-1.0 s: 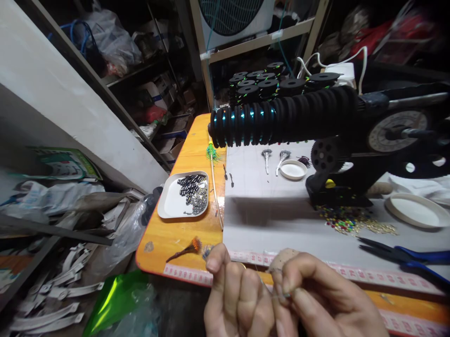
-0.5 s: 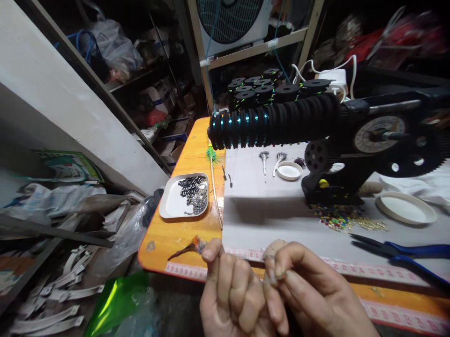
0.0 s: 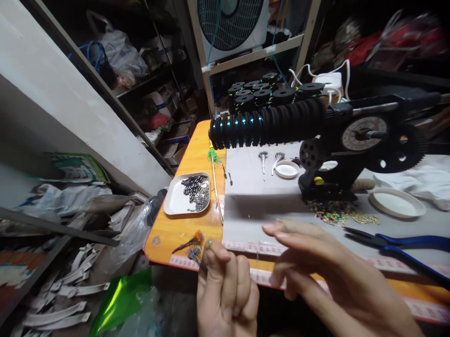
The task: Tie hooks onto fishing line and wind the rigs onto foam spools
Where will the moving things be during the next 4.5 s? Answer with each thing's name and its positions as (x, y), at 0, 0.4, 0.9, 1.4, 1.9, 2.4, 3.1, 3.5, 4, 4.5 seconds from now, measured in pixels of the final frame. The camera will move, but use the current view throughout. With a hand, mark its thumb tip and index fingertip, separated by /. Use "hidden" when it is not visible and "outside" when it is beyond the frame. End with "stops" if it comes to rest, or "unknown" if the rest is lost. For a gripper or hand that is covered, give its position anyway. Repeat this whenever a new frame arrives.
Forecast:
bundle of gray-blue line stoppers: (195, 253) (180, 260) (177, 256) (173, 259) (187, 247) (193, 249) (193, 327) outside (206, 328) outside
left hand: (209, 250)/(228, 258) (200, 252)/(218, 264) (197, 246)/(213, 255) (193, 249)/(211, 261) (205, 240)/(223, 248) (211, 242)/(229, 249) (231, 308)/(215, 274) (242, 300)/(242, 302) (237, 296)/(244, 308) (242, 301)/(244, 316)
right hand: (292, 269)/(273, 240) (281, 262)/(256, 259) (287, 262)/(259, 256) (274, 260)/(269, 273) (288, 254)/(278, 258) (281, 260)/(257, 246) (259, 306)/(239, 305) (265, 306)/(243, 296) (264, 306)/(252, 308) (262, 309)/(257, 313)

